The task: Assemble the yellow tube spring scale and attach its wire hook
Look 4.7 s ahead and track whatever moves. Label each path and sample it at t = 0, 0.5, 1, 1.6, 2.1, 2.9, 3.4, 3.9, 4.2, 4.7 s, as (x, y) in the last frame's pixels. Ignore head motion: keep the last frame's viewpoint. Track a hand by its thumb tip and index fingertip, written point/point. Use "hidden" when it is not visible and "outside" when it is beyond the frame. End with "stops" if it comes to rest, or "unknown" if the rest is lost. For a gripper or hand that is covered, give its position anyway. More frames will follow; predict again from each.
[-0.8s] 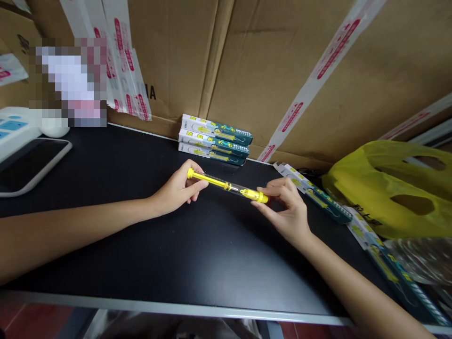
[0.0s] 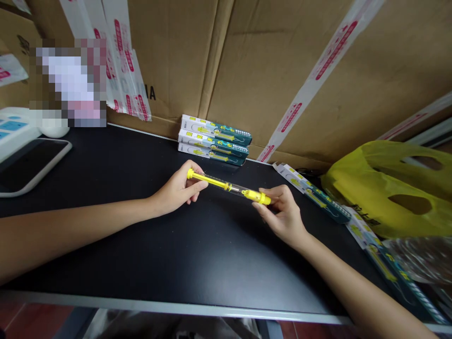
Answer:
left hand: (206, 184)/(200, 178) (206, 184)/(200, 178) (207, 184)/(200, 178) (207, 184)/(201, 178) (207, 184)/(200, 178) (207, 179)/(199, 174) (206, 179)/(198, 175) (208, 179)/(199, 175) (208, 179)/(199, 174) (207, 175)/(196, 177)
right hand: (254, 204)/(259, 197) (253, 202)/(257, 194) (254, 202)/(260, 196) (254, 202)/(258, 194) (253, 202)/(257, 193) (262, 195)/(262, 198) (265, 197)/(262, 195) (264, 198)/(266, 195) (264, 195)/(263, 198) (261, 200)/(262, 198)

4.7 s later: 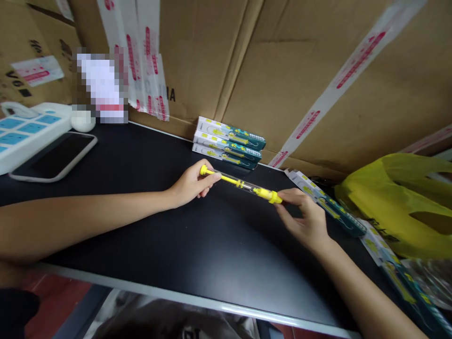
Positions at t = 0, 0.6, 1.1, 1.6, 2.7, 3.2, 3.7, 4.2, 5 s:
yellow tube spring scale: (241, 185) (235, 123) (220, 168) (223, 185) (221, 211) (221, 211) (222, 212) (223, 214) (218, 220)
bent metal wire hook: hidden (185, 185) (227, 202) (254, 209) (260, 212) (259, 210) (259, 205) (258, 205) (262, 208)
left hand: (223, 175)/(211, 176) (199, 109)/(187, 122) (209, 154)/(200, 162) (210, 180)/(208, 174) (251, 205)/(241, 202) (253, 207)/(243, 204) (251, 199)/(241, 201) (251, 205)/(242, 203) (255, 205)/(242, 208)
right hand: (273, 204)/(276, 202) (192, 185)/(183, 181) (235, 197)/(230, 200) (261, 211)/(253, 205) (255, 199)/(258, 198) (253, 203)/(246, 197) (264, 196)/(266, 198) (261, 195)/(260, 195) (252, 205)/(253, 203)

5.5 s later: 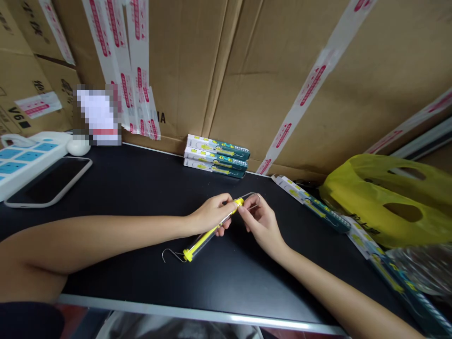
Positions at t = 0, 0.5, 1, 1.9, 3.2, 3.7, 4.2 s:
yellow tube spring scale: (213, 229) (215, 229) (212, 227) (213, 222) (221, 222) (223, 212) (229, 204)
bent metal wire hook: (250, 198) (253, 194) (254, 195) (252, 193) (262, 204) (268, 215) (251, 208)
left hand: (239, 202)/(232, 210) (237, 202)/(236, 212) (236, 204)/(234, 218) (234, 198)/(234, 219) (245, 219)/(240, 218) (241, 220)/(238, 213) (243, 215)/(237, 202)
right hand: (239, 206)/(245, 211) (243, 206)/(247, 211) (244, 209)/(247, 214) (245, 205)/(248, 213) (250, 213)/(247, 196) (249, 221)/(253, 213) (246, 229)/(243, 193)

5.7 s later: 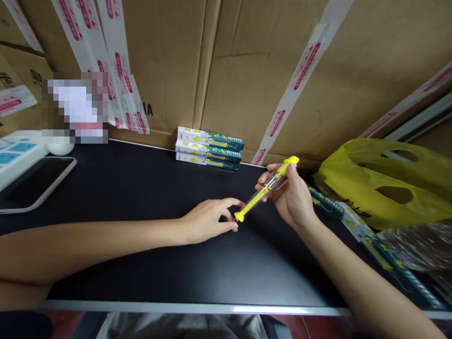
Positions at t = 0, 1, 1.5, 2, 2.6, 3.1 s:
yellow tube spring scale: (265, 190) (269, 192) (266, 195) (263, 203) (272, 196) (242, 194)
left hand: (239, 228)/(245, 207) (243, 240)/(248, 227) (241, 247)/(248, 227) (239, 262)/(248, 247) (234, 264)/(247, 250) (232, 209)/(232, 196)
right hand: (291, 161)/(269, 168) (293, 160)/(269, 169) (288, 161)/(267, 171) (281, 165)/(260, 174) (301, 157)/(276, 166) (253, 183)/(247, 186)

